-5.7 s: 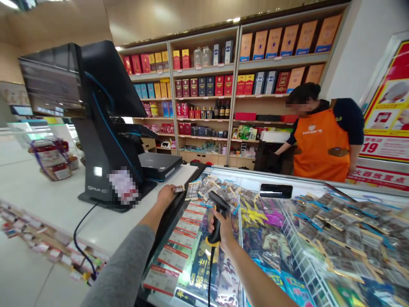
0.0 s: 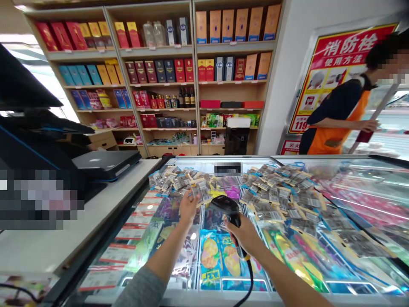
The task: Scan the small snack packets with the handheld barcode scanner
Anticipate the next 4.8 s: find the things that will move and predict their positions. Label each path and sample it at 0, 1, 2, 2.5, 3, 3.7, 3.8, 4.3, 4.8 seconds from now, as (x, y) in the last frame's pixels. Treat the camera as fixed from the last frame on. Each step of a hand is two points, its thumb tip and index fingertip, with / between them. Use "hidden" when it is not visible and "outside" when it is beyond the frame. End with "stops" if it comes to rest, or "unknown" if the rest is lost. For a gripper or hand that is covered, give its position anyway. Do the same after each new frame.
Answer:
black and yellow barcode scanner: (229, 211) (266, 194) (285, 193) (207, 201) (202, 209) (193, 214) (193, 213) (252, 203) (301, 203)
small snack packet: hidden hidden hidden (181, 191) (179, 192) (175, 193) (175, 193) (215, 197) (274, 195)
right hand: (222, 221)/(226, 222) (262, 193)/(258, 194) (280, 191)/(276, 191) (203, 199)/(203, 201) (194, 209)/(197, 211) (188, 227)/(192, 226) (188, 227)/(192, 226) (247, 202)/(245, 205) (303, 196)/(295, 201)

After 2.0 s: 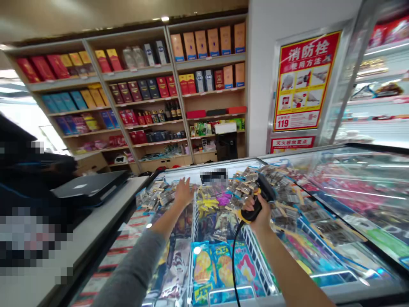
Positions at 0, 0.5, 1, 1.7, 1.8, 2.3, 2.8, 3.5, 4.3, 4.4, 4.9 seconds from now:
black and yellow barcode scanner: (261, 195) (191, 214) (185, 223) (177, 229) (177, 228) (230, 210) (279, 202) (229, 205) (201, 213) (201, 213) (198, 217)
small snack packet: hidden (169, 206) (166, 208) (161, 210) (161, 210) (200, 208) (257, 197) hidden hidden hidden hidden
small blue-edged snack packet: hidden hidden hidden hidden hidden hidden hidden (167, 203) (182, 213) (179, 213) (165, 206)
left hand: (195, 187)/(191, 178) (168, 210)/(166, 205) unknown
right hand: (255, 194)/(254, 194) (186, 212)/(188, 214) (177, 224)/(182, 226) (173, 244)/(177, 242) (173, 244)/(177, 242) (225, 210)/(226, 212) (278, 195)/(274, 201) (225, 206)/(227, 208) (195, 213)/(198, 214) (196, 213)/(198, 214) (191, 216)/(194, 217)

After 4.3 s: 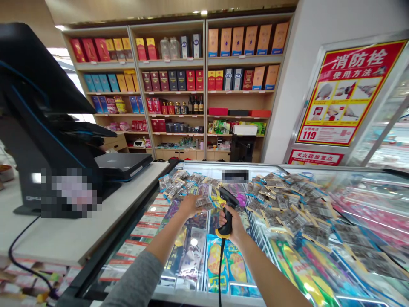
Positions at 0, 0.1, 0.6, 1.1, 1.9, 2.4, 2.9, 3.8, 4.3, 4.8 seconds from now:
black and yellow barcode scanner: (228, 206) (228, 206) (225, 209) (218, 214) (213, 214) (285, 207) (265, 203) (237, 196) (238, 194) (230, 201)
small blue-edged snack packet: (203, 203) (201, 203) (191, 193) (192, 198) (193, 199) (235, 191) (290, 195) hidden hidden hidden
small snack packet: hidden hidden hidden hidden hidden hidden hidden (212, 182) (216, 189) (208, 189)
left hand: (203, 211)/(199, 200) (201, 211)/(196, 201) (192, 196)/(187, 194) (193, 196)/(191, 195) (193, 195)/(192, 194) (239, 199)/(231, 185) (292, 201)/(293, 197) (206, 182)/(209, 180) (214, 195)/(215, 188) (213, 195)/(205, 184)
right hand: (223, 206)/(223, 207) (223, 205)/(223, 207) (220, 207)/(220, 208) (211, 221)/(215, 222) (209, 227)/(214, 225) (279, 206)/(276, 205) unknown

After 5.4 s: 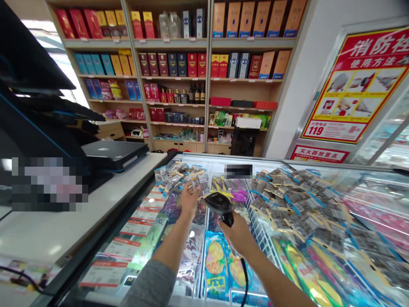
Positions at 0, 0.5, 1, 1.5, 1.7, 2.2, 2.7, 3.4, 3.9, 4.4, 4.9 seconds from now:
black and yellow barcode scanner: (221, 207) (224, 205) (313, 201) (334, 208) (334, 207) (227, 191) (217, 200) (215, 214) (262, 203) (315, 209) (319, 210)
small snack packet: (197, 182) (199, 181) (260, 181) (294, 185) hidden hidden hidden hidden hidden hidden hidden
small snack packet: hidden hidden hidden hidden hidden (174, 177) (189, 186) (194, 189) (213, 188) (278, 192) (280, 193)
left hand: (200, 185)/(196, 183) (201, 185)/(197, 182) (257, 183)/(252, 175) (294, 192)/(297, 184) (267, 183)/(268, 174) (169, 181)/(168, 178) (189, 183)/(185, 181) (194, 191)/(192, 188) (213, 191)/(209, 186) (273, 188)/(272, 185) (271, 188)/(271, 186)
right hand: (217, 221)/(221, 221) (219, 217)/(223, 218) (309, 198)/(303, 198) (332, 202)/(325, 204) (333, 202)/(326, 204) (221, 191)/(222, 194) (211, 199)/(213, 203) (212, 229)/(215, 228) (257, 202)/(254, 204) (318, 204)/(306, 208) (322, 205)/(310, 207)

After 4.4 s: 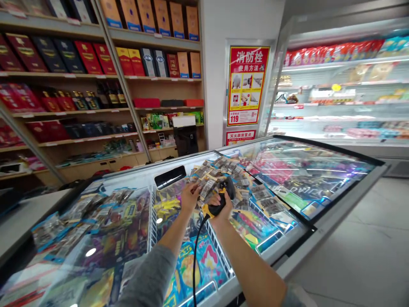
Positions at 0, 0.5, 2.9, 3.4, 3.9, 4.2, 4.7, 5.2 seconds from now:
black and yellow barcode scanner: (224, 194) (226, 194) (188, 217) (196, 212) (204, 207) (157, 222) (139, 233) (117, 263)
small blue-edged snack packet: hidden hidden (132, 222) (200, 196) hidden hidden hidden hidden
small blue-edged snack packet: hidden hidden hidden hidden hidden (86, 227) (81, 250) (83, 245)
left hand: (201, 186)/(201, 182) (197, 188)/(198, 185) (132, 224)/(129, 219) (192, 190)/(197, 186) (152, 201)/(157, 195) (82, 230)/(86, 224) (78, 246)/(65, 254) (79, 252)/(81, 248)
right hand: (224, 189)/(220, 195) (226, 189)/(222, 193) (179, 219)/(182, 220) unknown

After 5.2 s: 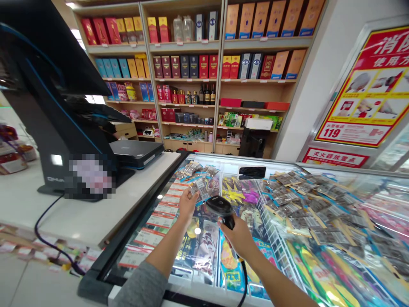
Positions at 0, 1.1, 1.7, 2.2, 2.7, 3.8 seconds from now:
black and yellow barcode scanner: (221, 211) (306, 210) (317, 211) (258, 202) (253, 202) (231, 213)
small blue-edged snack packet: (200, 188) (239, 192) (281, 194) hidden hidden hidden
small blue-edged snack packet: hidden hidden hidden (206, 179) (210, 185) (206, 190)
left hand: (201, 190)/(196, 189) (237, 193)/(235, 189) (275, 190)/(276, 185) (204, 178)/(203, 173) (212, 187)/(206, 186) (210, 191)/(204, 187)
right hand: (217, 222)/(220, 223) (304, 208)/(297, 209) (316, 206)/(308, 208) (255, 202)/(251, 201) (247, 201)/(246, 204) (227, 227)/(229, 229)

